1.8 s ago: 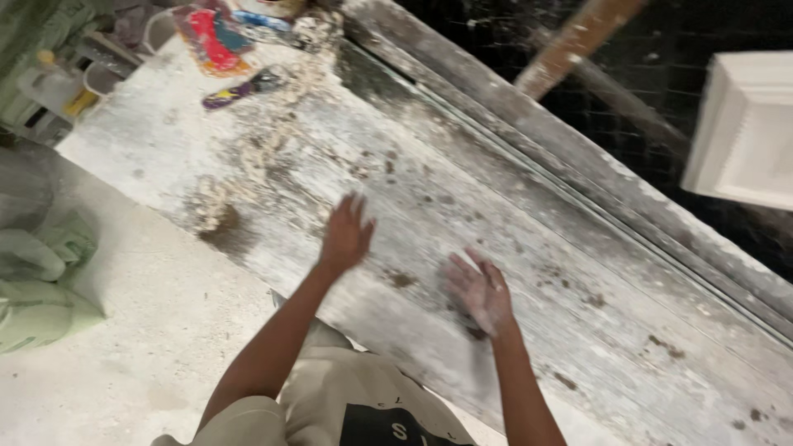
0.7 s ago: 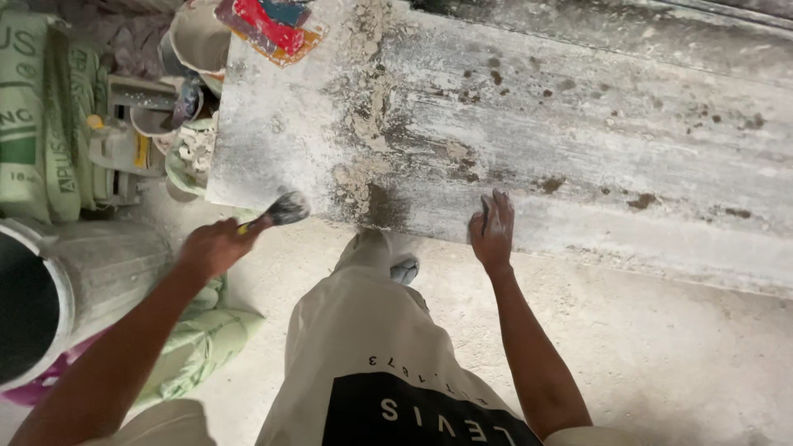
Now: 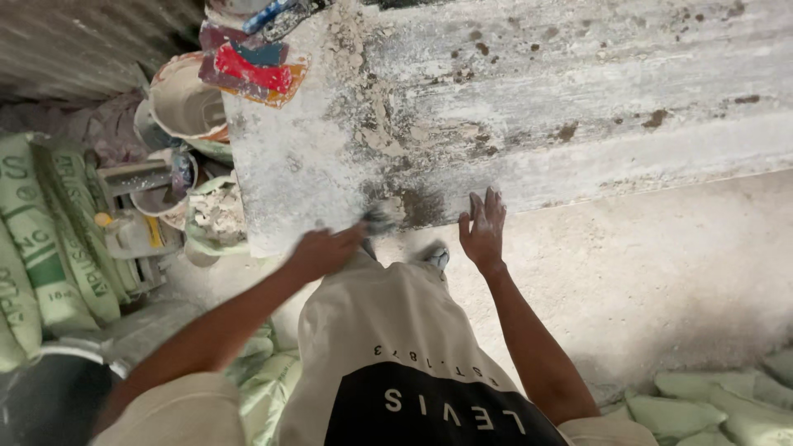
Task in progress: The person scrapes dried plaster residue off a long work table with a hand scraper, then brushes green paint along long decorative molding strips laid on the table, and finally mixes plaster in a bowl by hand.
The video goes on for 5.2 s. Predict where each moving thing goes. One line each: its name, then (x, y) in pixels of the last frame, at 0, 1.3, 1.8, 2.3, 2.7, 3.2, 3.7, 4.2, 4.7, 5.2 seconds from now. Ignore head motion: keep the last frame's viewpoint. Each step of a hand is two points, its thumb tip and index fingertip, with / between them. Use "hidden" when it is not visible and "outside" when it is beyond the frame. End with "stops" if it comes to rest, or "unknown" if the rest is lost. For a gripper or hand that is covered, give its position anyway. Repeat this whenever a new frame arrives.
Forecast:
putty knife with purple and yellow handle: (368, 224) (388, 157) (388, 161) (364, 157) (387, 132) (352, 128) (304, 127) (317, 106) (333, 85) (364, 72)
left hand: (354, 245)/(369, 225) (371, 174)/(384, 166) (360, 181)/(380, 171) (337, 178)/(362, 165) (371, 151)/(381, 144) (335, 154)/(346, 145) (283, 150)/(306, 137) (298, 133)/(319, 116) (311, 115)/(324, 104) (352, 97)/(359, 84)
right hand: (462, 210)/(473, 188) (426, 185)/(456, 164) (496, 165)/(519, 154) (496, 171)/(520, 158) (498, 168)/(523, 156) (468, 155)/(491, 137) (471, 165)/(492, 148) stops

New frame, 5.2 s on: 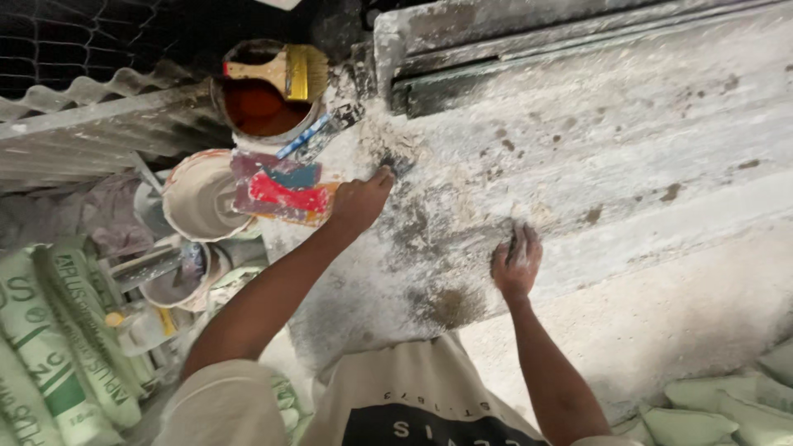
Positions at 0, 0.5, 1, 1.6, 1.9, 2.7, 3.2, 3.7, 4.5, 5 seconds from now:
putty knife with purple and yellow handle: (389, 168) (378, 166) (434, 185) (437, 212) (465, 216) (434, 189) (378, 195) (292, 189) (304, 196) (304, 196)
wide orange plastic scraper: (297, 201) (297, 201) (297, 201) (297, 201) (297, 201) (297, 201) (297, 201) (288, 200) (252, 367) (269, 248)
red plastic scraper: (287, 196) (287, 196) (287, 196) (287, 196) (287, 196) (287, 196) (287, 196) (271, 162) (290, 171) (290, 171)
wide maroon plastic scraper: (268, 187) (268, 187) (268, 187) (268, 187) (268, 187) (268, 187) (268, 187) (245, 162) (258, 183) (258, 183)
left hand: (376, 190)/(381, 176) (366, 185)/(373, 175) (412, 208)/(420, 196) (405, 235)/(423, 220) (445, 236)/(454, 227) (428, 199)/(419, 190) (270, 212)/(268, 210) (278, 190)/(261, 186) (258, 371)/(252, 356) (268, 266)/(269, 250)
right hand: (503, 241)/(518, 222) (503, 241)/(517, 224) (502, 243)/(517, 224) (501, 244)/(516, 228) (498, 243)/(514, 227) (490, 227)/(500, 211) (374, 202)/(379, 185) (322, 200)/(314, 175) (351, 206)/(330, 196) (433, 222)/(428, 204)

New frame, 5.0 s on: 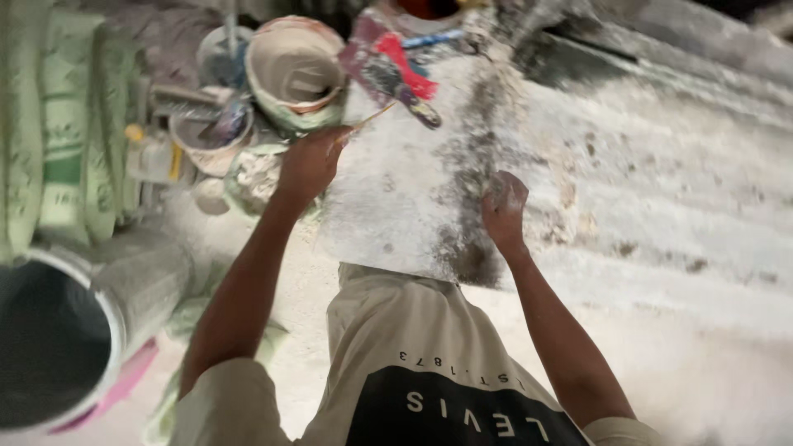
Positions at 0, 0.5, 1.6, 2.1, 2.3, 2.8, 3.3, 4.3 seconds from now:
wide orange plastic scraper: (364, 121) (427, 200) (524, 120) (615, 149) (585, 160) (582, 218) (370, 235) (613, 279)
left hand: (341, 144)/(346, 132) (446, 218)/(438, 180) (493, 137)/(493, 122) (605, 158)/(595, 152) (583, 148)/(576, 138) (580, 203)/(585, 185) (368, 240)/(349, 221) (616, 259)/(609, 238)
right hand: (490, 193)/(496, 173) (547, 300)/(555, 290) (598, 220)/(605, 205) (607, 221)/(618, 201) (618, 227)/(629, 210) (615, 240)/(623, 222) (652, 297)/(680, 294) (651, 324)/(650, 314)

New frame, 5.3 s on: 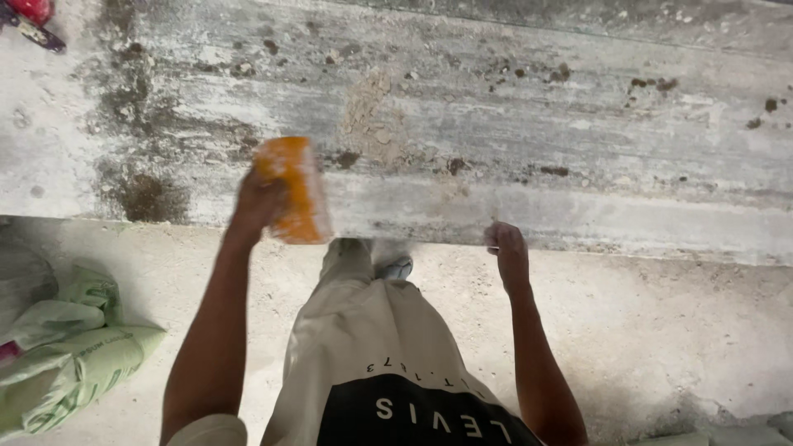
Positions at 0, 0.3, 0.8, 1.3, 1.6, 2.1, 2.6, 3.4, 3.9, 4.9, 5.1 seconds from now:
wide orange plastic scraper: (294, 190) (419, 169) (194, 94) (318, 89) (345, 63) (263, 58) (541, 84) (367, 126) (387, 136) (419, 212) (539, 227)
left hand: (287, 178)/(285, 161) (430, 146)/(413, 123) (188, 60)/(179, 44) (318, 84)/(302, 56) (371, 34)/(362, 31) (308, 49)/(271, 36) (544, 76)/(542, 60) (389, 107)/(371, 75) (394, 128)/(386, 95) (435, 226)/(438, 193) (548, 232)/(544, 197)
right hand: (503, 223)/(492, 225) (467, 210)/(483, 191) (469, 189)/(484, 169) (512, 162)/(527, 140) (517, 173)/(535, 157) (584, 207)/(595, 189) (586, 165)/(594, 144) (594, 183)/(604, 162) (615, 225)/(633, 212) (572, 271)/(537, 265) (596, 256)/(550, 250)

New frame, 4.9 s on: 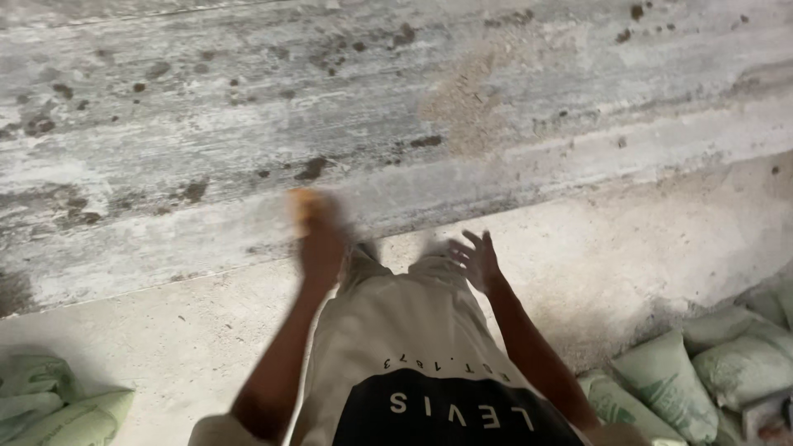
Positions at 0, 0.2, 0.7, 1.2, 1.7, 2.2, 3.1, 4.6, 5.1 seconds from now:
wide orange plastic scraper: (309, 217) (442, 196) (492, 166) (441, 166) (462, 127) (474, 128) (439, 57) (431, 109) (594, 60)
left hand: (332, 226)/(322, 192) (452, 199)/(440, 163) (511, 168)/(504, 170) (430, 155)/(421, 132) (463, 109)/(442, 91) (477, 110)/(460, 89) (445, 29)/(429, 2) (444, 80)/(434, 83) (594, 54)/(584, 26)
right hand: (491, 228)/(463, 229) (510, 208)/(471, 212) (582, 225)/(553, 222) (641, 205)/(623, 195) (562, 141)/(565, 124) (542, 138)/(545, 115) (601, 71)/(600, 58) (641, 99)/(647, 77) (681, 100)/(695, 77)

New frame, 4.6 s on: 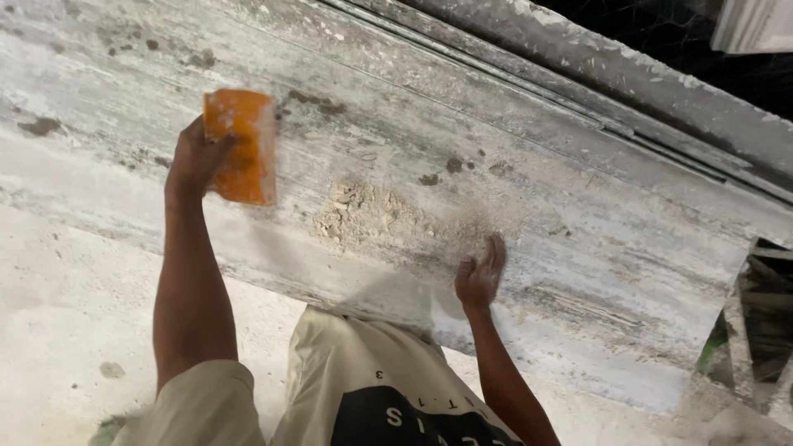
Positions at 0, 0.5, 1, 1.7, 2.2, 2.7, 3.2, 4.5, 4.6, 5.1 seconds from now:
wide orange plastic scraper: (240, 146) (434, 193) (429, 258) (349, 284) (421, 278) (420, 260) (506, 333) (470, 303) (540, 315) (486, 291)
left hand: (264, 128)/(266, 126) (435, 188)/(439, 158) (434, 257)/(434, 237) (356, 294)/(356, 290) (432, 288)/(446, 274) (411, 263)/(423, 250) (504, 347)/(513, 347) (459, 313)/(476, 313) (540, 324)/(552, 329) (484, 304)/(503, 311)
right hand: (470, 255)/(490, 239) (520, 280)/(542, 266) (477, 287)/(495, 273) (495, 357)/(486, 353) (481, 357)/(458, 349) (489, 364)/(468, 348) (498, 382)/(483, 364) (601, 371)/(643, 381) (599, 371)/(645, 380) (607, 373)/(642, 384)

